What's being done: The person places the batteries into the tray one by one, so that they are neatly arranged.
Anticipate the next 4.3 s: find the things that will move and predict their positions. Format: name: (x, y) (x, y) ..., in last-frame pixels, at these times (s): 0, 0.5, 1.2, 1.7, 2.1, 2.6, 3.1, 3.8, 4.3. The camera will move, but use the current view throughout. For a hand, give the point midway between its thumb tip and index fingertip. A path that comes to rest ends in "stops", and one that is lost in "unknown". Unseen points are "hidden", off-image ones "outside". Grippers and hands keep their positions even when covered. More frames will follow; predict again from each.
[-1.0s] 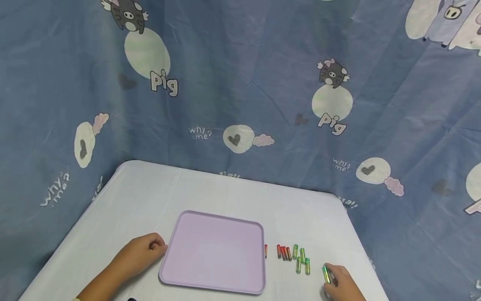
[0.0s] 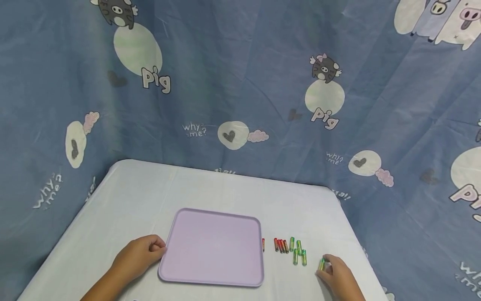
green battery: (322, 264) (306, 250) (279, 236) (263, 231) (250, 230) (236, 229) (216, 233) (194, 234) (188, 233)
right hand: (312, 264) (296, 249) (269, 236) (254, 230) (242, 229) (228, 230) (209, 233) (187, 233) (180, 234)

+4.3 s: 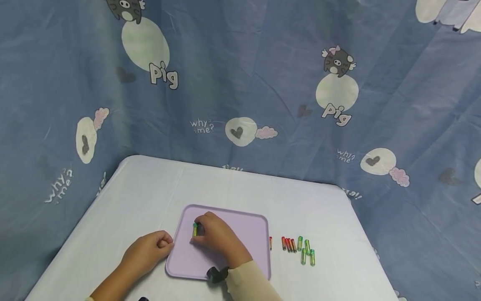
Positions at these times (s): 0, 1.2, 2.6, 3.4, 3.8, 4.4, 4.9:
green battery: (195, 230) (185, 230) stops
right hand: (187, 230) (177, 233) (172, 231) (197, 224) (217, 222) (245, 226) (266, 227)

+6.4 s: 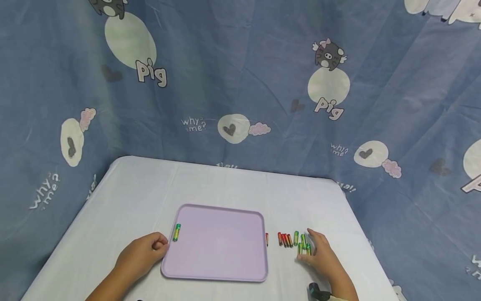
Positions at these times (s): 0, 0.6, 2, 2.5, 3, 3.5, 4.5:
green battery: (304, 241) (303, 242) (305, 248) (305, 247) (304, 244) (299, 239) (282, 234)
right hand: (294, 242) (292, 245) (294, 248) (295, 248) (295, 245) (290, 239) (273, 234)

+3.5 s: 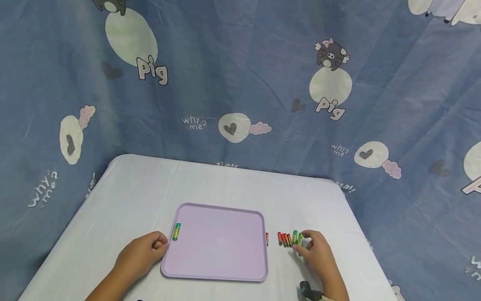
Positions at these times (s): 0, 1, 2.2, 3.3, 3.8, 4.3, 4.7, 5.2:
green battery: (300, 239) (283, 234) (257, 230) (243, 226) (235, 223) (227, 220) (217, 221) (210, 219)
right hand: (290, 239) (273, 234) (248, 232) (234, 226) (226, 224) (217, 221) (209, 223) (202, 221)

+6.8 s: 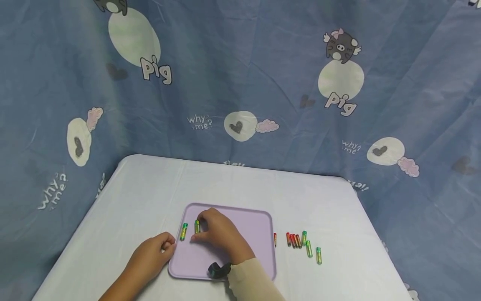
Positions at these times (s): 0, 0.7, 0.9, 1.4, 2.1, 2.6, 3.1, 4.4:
green battery: (198, 227) (193, 225) (191, 226) (189, 227) (188, 229) stops
right hand: (188, 228) (184, 228) (183, 229) (181, 230) (180, 233) (179, 235) (179, 233) (222, 226)

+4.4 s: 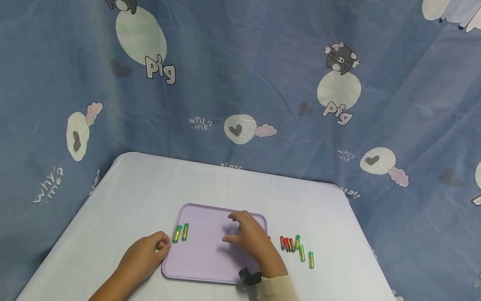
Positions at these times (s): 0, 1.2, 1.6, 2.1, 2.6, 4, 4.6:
right hand: (219, 227) (289, 242) (296, 248) (294, 253) (294, 256) (303, 257) (300, 256)

